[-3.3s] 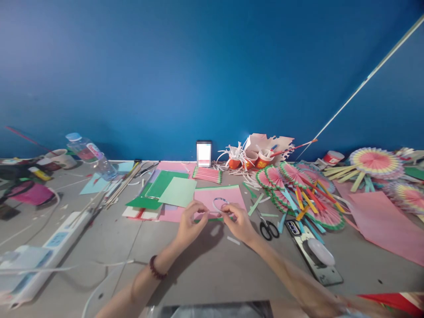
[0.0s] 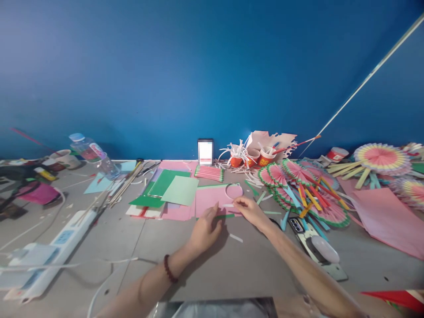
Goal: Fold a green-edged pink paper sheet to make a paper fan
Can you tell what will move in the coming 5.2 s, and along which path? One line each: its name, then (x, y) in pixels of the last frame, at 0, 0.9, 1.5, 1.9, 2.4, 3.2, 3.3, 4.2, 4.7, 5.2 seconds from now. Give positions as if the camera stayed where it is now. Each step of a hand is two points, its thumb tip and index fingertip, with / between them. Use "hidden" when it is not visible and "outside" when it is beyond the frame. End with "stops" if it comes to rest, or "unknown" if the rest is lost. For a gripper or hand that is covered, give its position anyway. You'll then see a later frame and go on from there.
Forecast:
pink paper sheet with green edges: (221, 201) (221, 201) (222, 202) (222, 202) (220, 199) (207, 198) stops
short piece of white tape: (228, 205) (238, 207) (244, 208) (243, 208) (240, 209) (223, 202) (225, 211) (227, 206) (228, 209) (229, 210)
left hand: (219, 220)/(221, 202) (222, 226)/(230, 216) (213, 210)/(209, 194) (212, 211)/(206, 192) (200, 204)/(208, 190) (217, 210)/(219, 204) (218, 210)/(220, 209) (223, 209)/(225, 211) stops
right hand: (234, 203)/(234, 207) (242, 204)/(244, 208) (249, 205)/(247, 207) (249, 205)/(246, 207) (246, 205)/(243, 207) (229, 207)/(227, 210) (229, 206)/(227, 212) (234, 204)/(230, 200) (234, 204)/(229, 207) (234, 209)/(230, 207)

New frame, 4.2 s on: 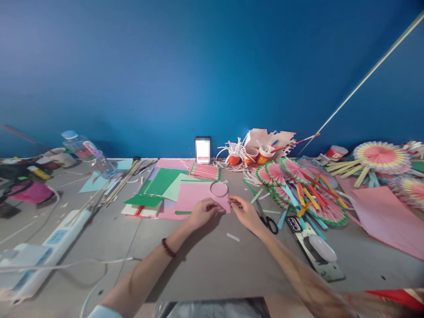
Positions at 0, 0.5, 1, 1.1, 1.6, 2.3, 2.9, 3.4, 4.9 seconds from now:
left hand: (220, 208)/(222, 210) (220, 206)/(221, 208) (222, 209)/(222, 211) (222, 208)/(222, 211) (224, 207)/(223, 211) (222, 208)/(222, 211) (222, 208)/(222, 212) (222, 209)/(222, 212) (213, 203)/(215, 199)
right hand: (231, 203)/(226, 199) (230, 203)/(226, 206) (230, 208)/(227, 206) (231, 208)/(227, 206) (235, 205)/(228, 202) (237, 208)/(227, 208) (237, 211)/(226, 213) (236, 211)/(225, 214) (234, 215)/(227, 217)

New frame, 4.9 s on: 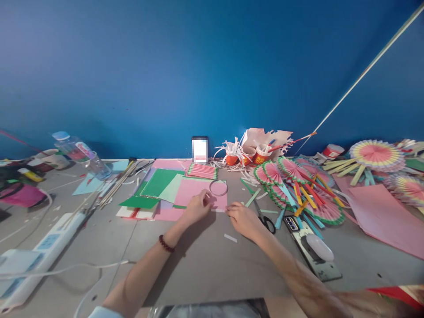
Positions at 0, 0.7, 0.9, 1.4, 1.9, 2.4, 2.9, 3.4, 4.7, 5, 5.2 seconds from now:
left hand: (210, 204)/(212, 200) (213, 208)/(212, 209) (213, 208)/(212, 209) (212, 207)/(210, 210) (211, 207)/(211, 207) stops

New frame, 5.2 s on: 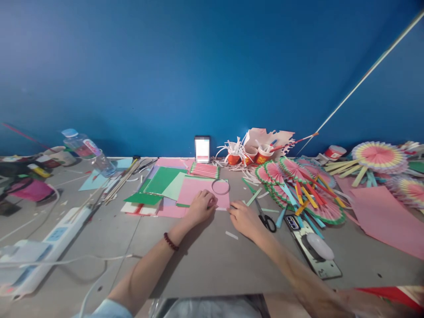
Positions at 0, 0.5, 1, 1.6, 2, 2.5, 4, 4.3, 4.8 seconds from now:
left hand: (215, 205)/(215, 203) (215, 201)/(215, 204) (212, 202)/(217, 201) (221, 198)/(224, 207) (218, 199)/(220, 205) (225, 202)/(224, 213) (226, 208)/(222, 218) (227, 208)/(223, 221) (224, 205)/(222, 216)
right hand: (232, 213)/(226, 214) (228, 211)/(222, 205) (228, 207)/(223, 208) (233, 200)/(229, 202) (235, 200)/(230, 201) (228, 204)/(223, 205) (229, 207)/(225, 208) (230, 207)/(225, 208) (234, 201)/(231, 202)

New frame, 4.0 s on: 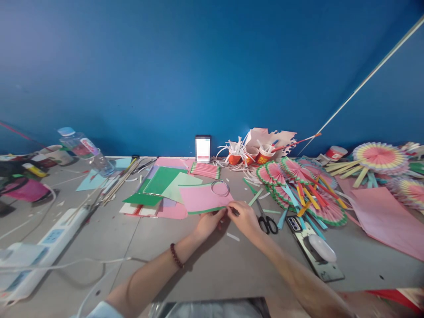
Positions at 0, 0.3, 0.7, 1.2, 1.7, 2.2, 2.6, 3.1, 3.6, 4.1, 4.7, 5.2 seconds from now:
short piece of white tape: hidden hidden hidden (225, 203) (235, 200) (251, 182) hidden hidden hidden hidden hidden hidden
short green paper strip: (255, 198) (255, 198) (255, 198) (255, 198) (255, 198) (255, 198) (255, 198) (255, 198) (255, 198) (255, 198) (227, 200) (227, 204)
right hand: (230, 208)/(226, 209) (231, 208)/(227, 209) (235, 202)/(232, 203) (228, 206)/(226, 206) (238, 196)/(238, 198) (256, 187)/(255, 189) (230, 207)/(226, 211) (225, 211)/(222, 212) (254, 190)/(252, 188) (256, 189)/(252, 188) (235, 201)/(230, 201) (232, 205)/(229, 202)

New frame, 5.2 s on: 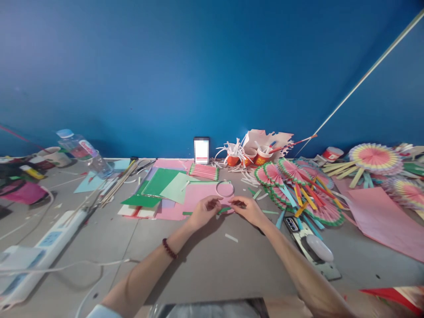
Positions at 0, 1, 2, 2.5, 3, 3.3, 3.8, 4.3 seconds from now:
left hand: (224, 206)/(224, 200) (221, 208)/(226, 206) (229, 204)/(229, 197) (224, 200)/(222, 199) (224, 200)/(224, 201) (225, 201)/(225, 201) (229, 212)/(230, 205) (228, 213)/(228, 212)
right hand: (230, 206)/(228, 203) (234, 208)/(232, 205) (237, 196)/(235, 199) (236, 206)/(225, 200) (232, 203)/(227, 204) (231, 203)/(232, 208) (232, 205)/(232, 210) (234, 205)/(233, 208)

